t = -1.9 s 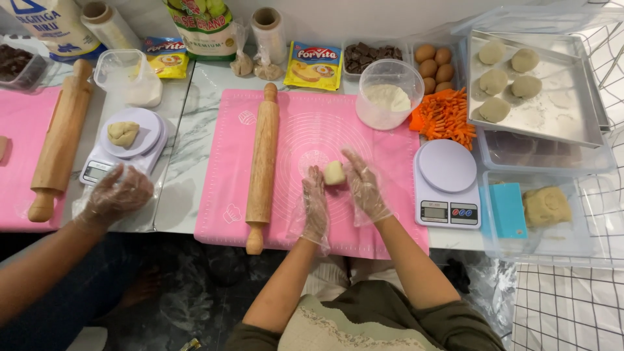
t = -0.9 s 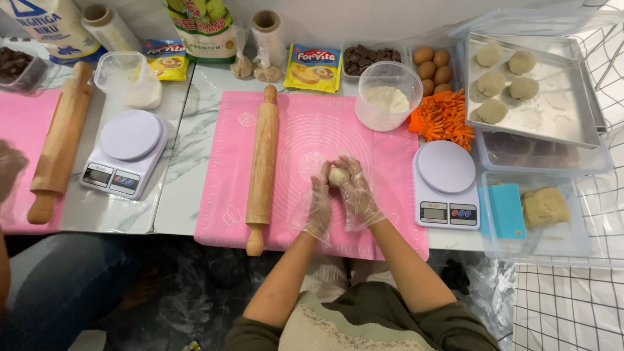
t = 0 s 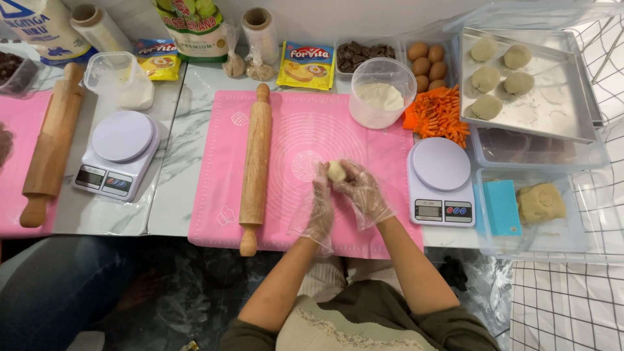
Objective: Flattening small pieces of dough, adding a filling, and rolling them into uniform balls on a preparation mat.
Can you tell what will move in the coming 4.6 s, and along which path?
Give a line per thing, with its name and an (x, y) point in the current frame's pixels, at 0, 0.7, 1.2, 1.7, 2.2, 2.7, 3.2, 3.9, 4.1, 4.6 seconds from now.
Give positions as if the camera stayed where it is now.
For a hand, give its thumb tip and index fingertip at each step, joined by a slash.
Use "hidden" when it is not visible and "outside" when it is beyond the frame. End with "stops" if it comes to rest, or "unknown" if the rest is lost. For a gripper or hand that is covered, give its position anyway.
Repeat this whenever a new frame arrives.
small pale dough ball: (336, 172) (333, 173) (324, 175) (321, 180) (319, 184) (320, 181) (323, 178) (319, 188) stops
left hand: (323, 185)/(326, 163) (326, 168)/(323, 153) (315, 166)/(328, 168) (327, 168)/(332, 169) (314, 171)/(321, 172) (322, 180)/(324, 172) (320, 171)/(328, 168) (311, 172)/(326, 179) (321, 172)/(328, 182) (307, 173)/(328, 184)
right hand: (330, 188)/(339, 162) (322, 188)/(328, 159) (318, 188)/(328, 165) (325, 187)/(323, 179) (330, 188)/(330, 181) (325, 188)/(325, 183) (330, 189)/(333, 180) (314, 197)/(320, 188) (319, 200)/(319, 195) (314, 201)/(310, 196)

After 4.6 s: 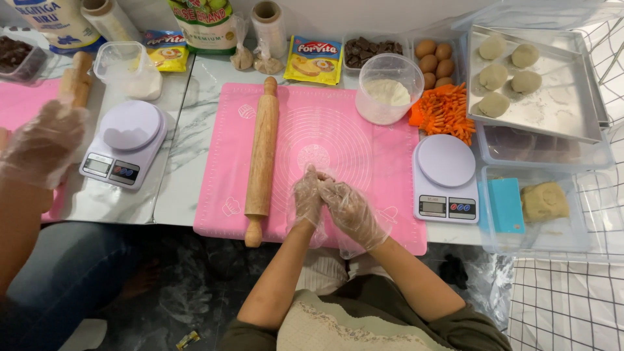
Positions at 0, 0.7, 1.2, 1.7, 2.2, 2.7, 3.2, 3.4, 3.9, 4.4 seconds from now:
left hand: (313, 167)/(334, 178) (321, 165)/(331, 172) (318, 165)/(327, 172) (325, 165)/(335, 179) (327, 165)/(335, 170) (302, 166)/(339, 166) (316, 172)/(334, 172) (319, 175)/(328, 182) (327, 171)/(333, 178) (321, 171)/(330, 174)
right hand: (320, 195)/(316, 189) (328, 195)/(325, 190) (324, 196)/(322, 183) (328, 194)/(328, 188) (331, 195)/(332, 187) (321, 194)/(326, 182) (329, 191)/(330, 186) (328, 193)/(330, 187) (337, 190)/(337, 184) (332, 194)/(332, 191)

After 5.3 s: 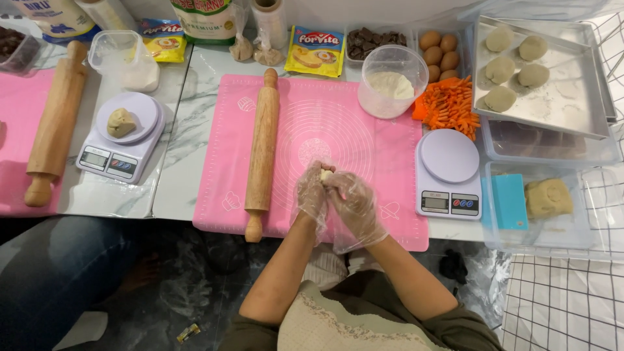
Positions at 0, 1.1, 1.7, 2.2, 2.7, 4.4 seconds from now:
small pale dough ball: (327, 177) (331, 176) hidden hidden (335, 163) (335, 163)
left hand: (319, 165)/(331, 169) (325, 159)/(336, 158) (345, 162)/(346, 162) (345, 164)/(350, 163) (319, 164)/(321, 144) (298, 161)/(293, 139)
right hand: (328, 189)/(327, 186) (339, 178)/(339, 172) (339, 180)/(338, 178) (342, 180)/(340, 175) (351, 155)/(346, 147) (380, 73)/(383, 78)

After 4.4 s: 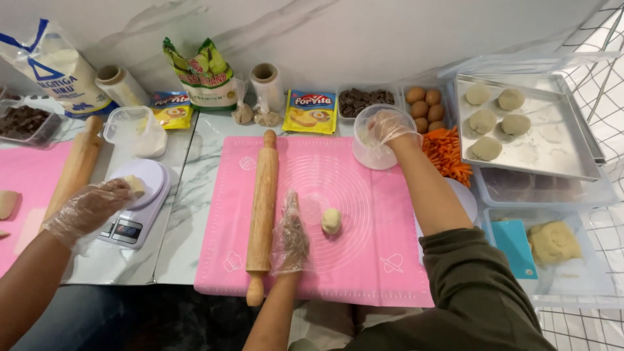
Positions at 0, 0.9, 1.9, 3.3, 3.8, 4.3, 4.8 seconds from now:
small pale dough ball: (331, 220) (331, 220) (327, 222) (352, 203) (348, 209) (344, 215) (349, 212)
left hand: (298, 218)/(292, 197) (297, 225)/(288, 200) (299, 223)/(292, 199) (350, 215)/(360, 205) (333, 217)/(342, 198) (333, 215)/(331, 195) (346, 219)/(334, 196)
right hand: (371, 129)/(374, 133) (324, 188)/(320, 179) (319, 224)/(327, 222) (347, 210)/(345, 193) (334, 205)/(337, 196) (352, 200)/(343, 187) (341, 206)/(350, 187)

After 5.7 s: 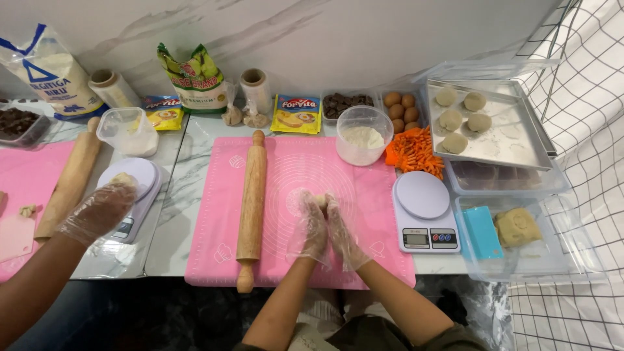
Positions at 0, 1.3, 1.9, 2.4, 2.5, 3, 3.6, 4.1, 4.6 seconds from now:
left hand: (321, 196)/(325, 185) (295, 212)/(291, 196) (293, 211)/(287, 197) (300, 209)/(286, 199) (292, 209)/(276, 203) (287, 203)/(269, 206) (295, 215)/(286, 207) (293, 210)/(275, 203) (298, 210)/(310, 200)
right hand: (330, 203)/(324, 192) (307, 226)/(300, 207) (308, 230)/(308, 204) (310, 213)/(309, 201) (310, 205)/(313, 196) (308, 224)/(308, 211) (308, 204)/(313, 200) (299, 223)/(304, 208) (310, 209)/(320, 199)

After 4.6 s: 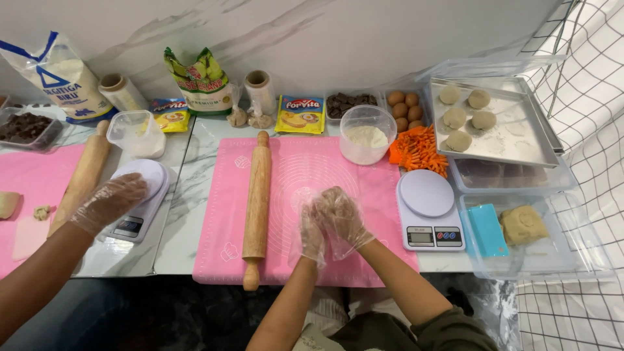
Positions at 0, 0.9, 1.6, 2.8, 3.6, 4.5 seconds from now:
left hand: (302, 209)/(314, 199) (318, 191)/(322, 182) (325, 200)/(329, 186) (303, 204)/(300, 186) (299, 213)/(292, 193) (298, 214)/(295, 194)
right hand: (314, 208)/(324, 198) (321, 216)/(324, 198) (317, 212)/(320, 193) (323, 213)/(322, 193) (307, 217)/(303, 196) (309, 216)/(316, 199)

